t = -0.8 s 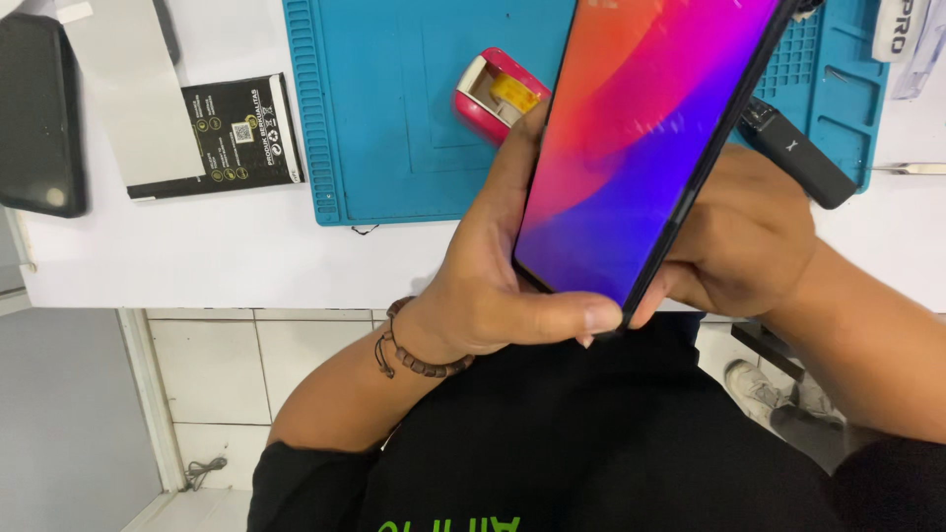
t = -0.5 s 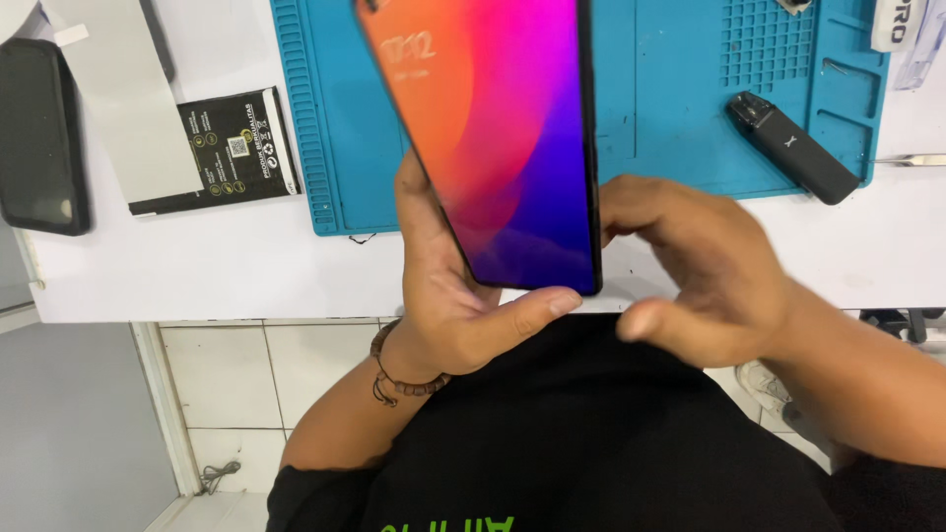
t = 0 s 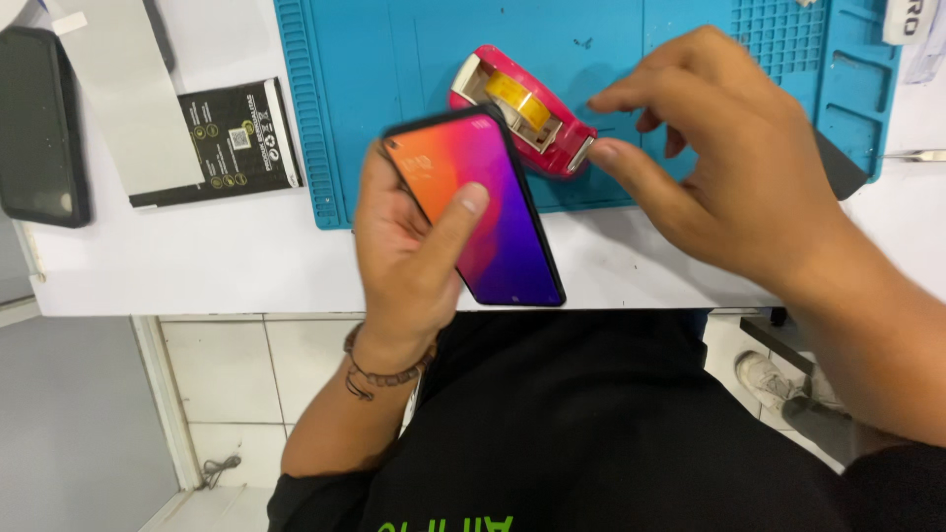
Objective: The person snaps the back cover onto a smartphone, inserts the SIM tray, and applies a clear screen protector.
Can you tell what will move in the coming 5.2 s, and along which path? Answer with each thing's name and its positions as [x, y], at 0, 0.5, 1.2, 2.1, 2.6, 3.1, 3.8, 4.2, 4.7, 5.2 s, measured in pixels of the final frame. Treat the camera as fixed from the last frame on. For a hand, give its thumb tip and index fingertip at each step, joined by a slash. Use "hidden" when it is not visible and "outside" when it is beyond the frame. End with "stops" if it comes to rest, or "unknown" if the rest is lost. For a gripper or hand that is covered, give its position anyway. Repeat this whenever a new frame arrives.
black smartphone: [476, 210] [515, 217] [534, 223] [556, 235] [563, 205] [567, 232] [533, 236] [580, 196] [458, 171] [492, 165]
left hand: [474, 187]/[438, 139] [527, 199]/[492, 162] [551, 214]/[515, 160] [575, 208]/[562, 145] [626, 210]/[561, 147] [615, 221]/[580, 166] [479, 176]/[503, 162] [469, 231]/[446, 135] [506, 253]/[479, 191] [532, 245]/[505, 185]
right hand: [594, 147]/[600, 105] [578, 128]/[622, 158] [604, 187]/[599, 192] unknown

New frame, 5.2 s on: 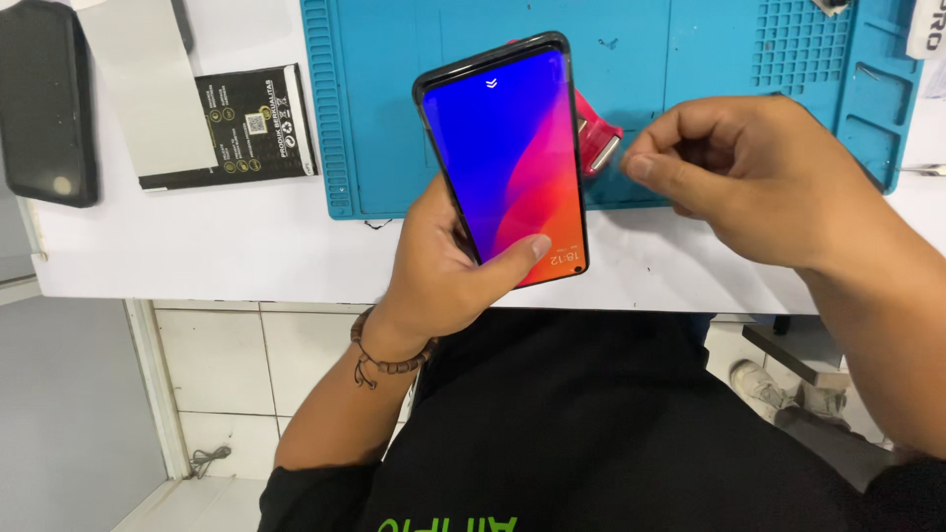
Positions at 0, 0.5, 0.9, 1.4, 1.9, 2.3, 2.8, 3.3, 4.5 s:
black smartphone: [506, 160] [571, 162] [510, 133] [554, 108] [555, 120] [576, 123] [620, 213] [421, 172] [541, 124]
pink tape dispenser: [591, 139] [591, 139] [591, 139] [591, 139] [591, 139] [591, 139] [591, 139] outside outside
left hand: [543, 241]/[518, 179] [565, 240]/[562, 188] [549, 213]/[515, 132] [594, 206]/[474, 59] [585, 220]/[465, 53] [594, 249]/[490, 50] [561, 346]/[547, 163] [404, 266]/[269, 127] [461, 131]/[466, 75]
right hand: [628, 157]/[636, 187] [618, 167]/[610, 182] [630, 229]/[628, 195] [648, 220]/[657, 206] [621, 237]/[619, 241] [632, 257]/[624, 251] [631, 248]/[640, 203] [595, 74]/outside [547, 195]/[591, 65]

